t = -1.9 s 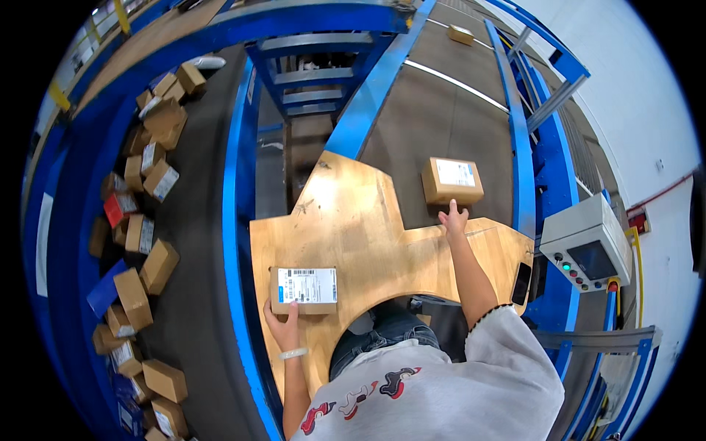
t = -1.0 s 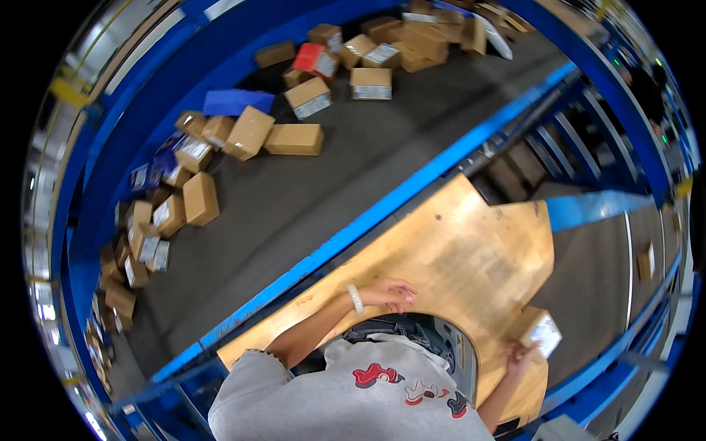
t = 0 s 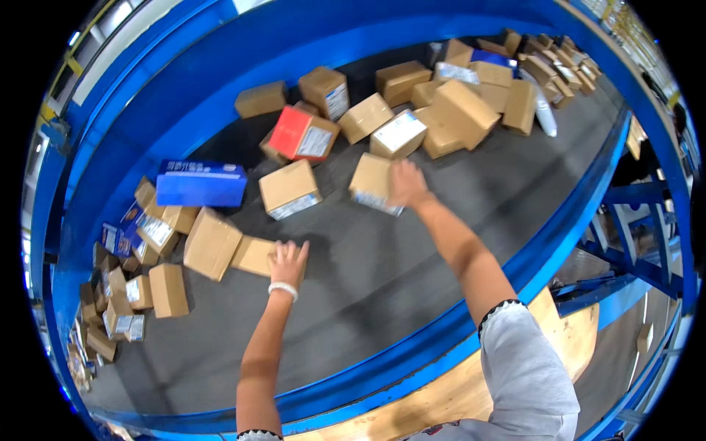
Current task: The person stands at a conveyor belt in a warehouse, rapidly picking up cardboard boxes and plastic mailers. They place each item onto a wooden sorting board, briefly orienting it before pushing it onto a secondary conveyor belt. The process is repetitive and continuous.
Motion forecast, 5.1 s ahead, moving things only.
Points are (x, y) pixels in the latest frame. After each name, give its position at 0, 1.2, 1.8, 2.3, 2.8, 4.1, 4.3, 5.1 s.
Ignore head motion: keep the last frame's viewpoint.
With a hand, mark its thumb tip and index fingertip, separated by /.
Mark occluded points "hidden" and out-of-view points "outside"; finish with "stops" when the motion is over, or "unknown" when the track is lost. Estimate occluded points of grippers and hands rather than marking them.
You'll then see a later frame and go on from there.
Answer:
small cardboard box with label: (378, 183) (645, 359) (645, 359) (645, 359) hidden hidden hidden hidden
oblong cardboard box: (259, 256) (608, 334) (623, 387) (674, 293) (674, 293) (674, 293) (674, 293) hidden
white plastic mailer: (541, 105) (541, 105) (541, 105) (541, 105) (541, 105) (672, 283) (682, 271) hidden
flat oblong cardboard box: (520, 107) (520, 107) (520, 107) (520, 107) (520, 107) (656, 232) (657, 227) (687, 247)
left hand: (293, 270)/(304, 245) (576, 344)/(586, 298) (613, 375)/(615, 345) (601, 289)/(596, 281) (551, 176)/(529, 156) (637, 220)/(634, 211) (636, 218)/(631, 203) (653, 261)/(648, 253)
right hand: (388, 202)/(395, 168) (635, 375)/(620, 374) (619, 387)/(606, 393) (631, 296)/(627, 297) (586, 146)/(566, 166) (647, 339)/(646, 346) (646, 308)/(639, 330) (659, 271)/(650, 279)

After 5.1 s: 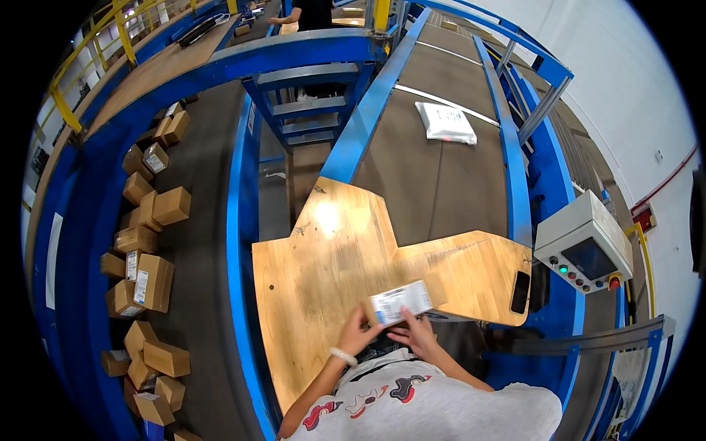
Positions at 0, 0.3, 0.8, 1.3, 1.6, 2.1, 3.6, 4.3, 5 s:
flat oblong cardboard box: (404, 300) (433, 265) (441, 218) (419, 98) (419, 98) hidden hidden hidden hidden
cardboard box with label: (171, 205) (171, 205) (171, 205) (171, 205) (171, 205) (171, 217) (442, 140) (470, 33) (470, 33)
large cardboard box with label: (153, 282) (153, 282) (153, 282) (153, 282) (153, 282) (155, 293) (287, 72) (355, 108) (458, 135)
left hand: (382, 326)/(368, 304) (359, 313)/(356, 300) (285, 308)/(288, 305) (305, 268)/(307, 265) (288, 272)/(283, 266) (152, 297)/(144, 312) (256, 110)/(234, 101) (337, 110)/(324, 104) (380, 115)/(380, 118)
right hand: (404, 310)/(407, 309) (427, 278)/(431, 281) (427, 257)/(429, 263) (386, 204)/(389, 206) (280, 216)/(278, 199) (201, 238)/(191, 210) (478, 155)/(462, 168) (434, 123)/(429, 126) (453, 110)/(455, 121)

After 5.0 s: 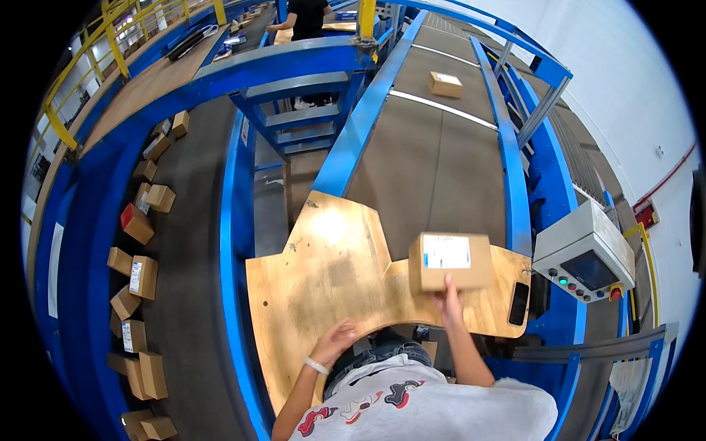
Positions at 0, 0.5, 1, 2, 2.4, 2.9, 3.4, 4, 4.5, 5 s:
large cardboard box with label: (450, 262) (458, 142) (458, 142) (458, 142) (458, 142) (458, 142) hidden hidden hidden hidden
small taped cardboard box: (160, 197) (160, 197) (160, 197) (292, 160) (415, 163) (420, 161) (436, 60) (436, 60) (436, 60) hidden
cardboard box with label: (143, 276) (143, 276) (143, 276) (213, 220) (340, 134) (330, 150) (339, 165) (412, 102) stops
left hand: (354, 332)/(352, 318) (331, 330)/(331, 322) (184, 307)/(166, 300) (224, 283)/(203, 283) (316, 192)/(308, 161) (320, 193)/(320, 161) (329, 191)/(333, 160) (308, 196)/(308, 188) (277, 206)/(275, 202) (193, 202)/(178, 194)
right hand: (450, 275)/(451, 272) (327, 256)/(324, 255) (201, 218)/(209, 194) (322, 168)/(323, 178) (429, 195)/(434, 173) (414, 143)/(414, 162) (372, 189)/(367, 196) (373, 125)/(373, 129) (287, 83)/(274, 75) (243, 128)/(239, 110)

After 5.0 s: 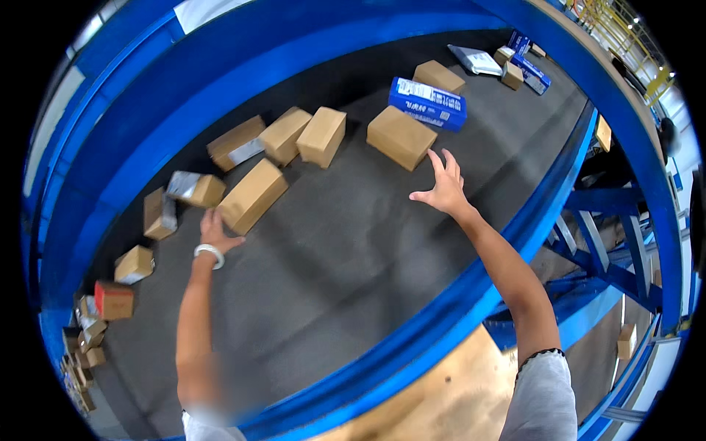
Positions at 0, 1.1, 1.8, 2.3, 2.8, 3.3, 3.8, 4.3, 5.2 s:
cardboard box with label: (400, 137) (394, 240) (575, 393) (591, 408) (670, 338) (670, 338) (670, 338) hidden hidden
long cardboard box: (253, 195) (351, 310) (571, 348) (572, 347) (555, 371) (568, 397) (631, 354) (631, 354) hidden
blue printed carton: (532, 75) (532, 75) (532, 75) (532, 75) (532, 75) (532, 75) (532, 75) (532, 75) (637, 272)
small cardboard box with label: (512, 75) (512, 75) (512, 75) (512, 75) (512, 75) (512, 75) (512, 75) (512, 75) (624, 263)
left hand: (238, 241)/(222, 208) (336, 327)/(330, 312) (538, 337)/(559, 340) (567, 344)/(579, 320) (568, 373)/(584, 347) (570, 383)/(576, 364) (572, 356)/(571, 348) (557, 182)/(547, 157) (618, 279)/(621, 251)
right hand: (413, 194)/(432, 146) (392, 251)/(381, 201) (563, 387)/(553, 380) (573, 401)/(564, 400) (564, 400)/(553, 397) (594, 395)/(584, 396) (611, 328)/(611, 322) (587, 188)/(600, 175) (617, 264)/(607, 265)

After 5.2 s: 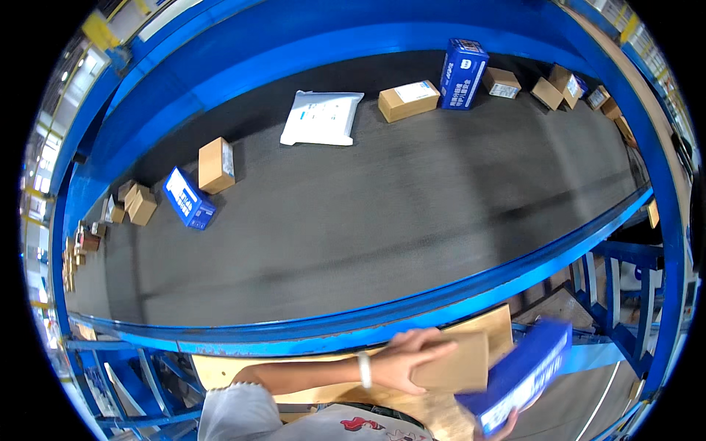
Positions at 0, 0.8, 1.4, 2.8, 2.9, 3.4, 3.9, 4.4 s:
blue printed carton: (518, 377) (508, 421) hidden hidden hidden hidden hidden hidden
small cardboard box with label: (450, 362) (520, 355) (520, 355) outside outside hidden hidden hidden
white plastic mailer: (321, 118) (318, 140) (346, 226) (568, 375) (568, 375) (563, 418) outside (626, 404)
left hand: (418, 385)/(450, 339) (326, 162)/(325, 163) (333, 241)/(333, 244) outside (532, 419)/(563, 402) (542, 387)/(559, 379) (560, 412)/(574, 409) (542, 325)/(545, 320)
right hand: (495, 344)/(483, 338) (491, 437)/(484, 433) (514, 360)/(536, 350) outside outside (521, 430)/(513, 426) outside (601, 352)/(599, 353)

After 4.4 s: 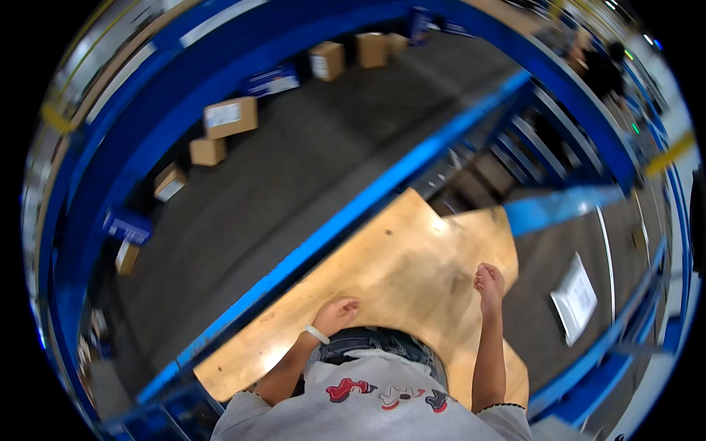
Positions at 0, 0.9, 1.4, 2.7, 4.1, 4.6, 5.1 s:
large cardboard box with label: (231, 117) (235, 106) (255, 96) (492, 227) (589, 292) (589, 292) hidden
small cardboard box with label: (327, 61) (327, 61) (330, 74) (558, 316) (644, 264) hidden hidden
blue printed carton: (419, 25) (419, 25) (419, 25) (419, 25) (419, 25) (419, 25) (399, 34)
blue printed carton: hidden (489, 43) (489, 43) (489, 43) (489, 43) (489, 43) (490, 76)
left hand: (354, 311)/(357, 301) (240, 123)/(230, 102) (231, 136)/(233, 106) (473, 204)/(491, 187) (419, 167)/(419, 157) (398, 45)/(378, 28) (405, 23)/(385, 15)
right hand: (482, 267)/(482, 266) (330, 77)/(351, 51) (337, 83)/(341, 62) (546, 319)/(532, 325) (558, 221)/(553, 222) (482, 109)/(496, 96) (497, 73)/(500, 54)

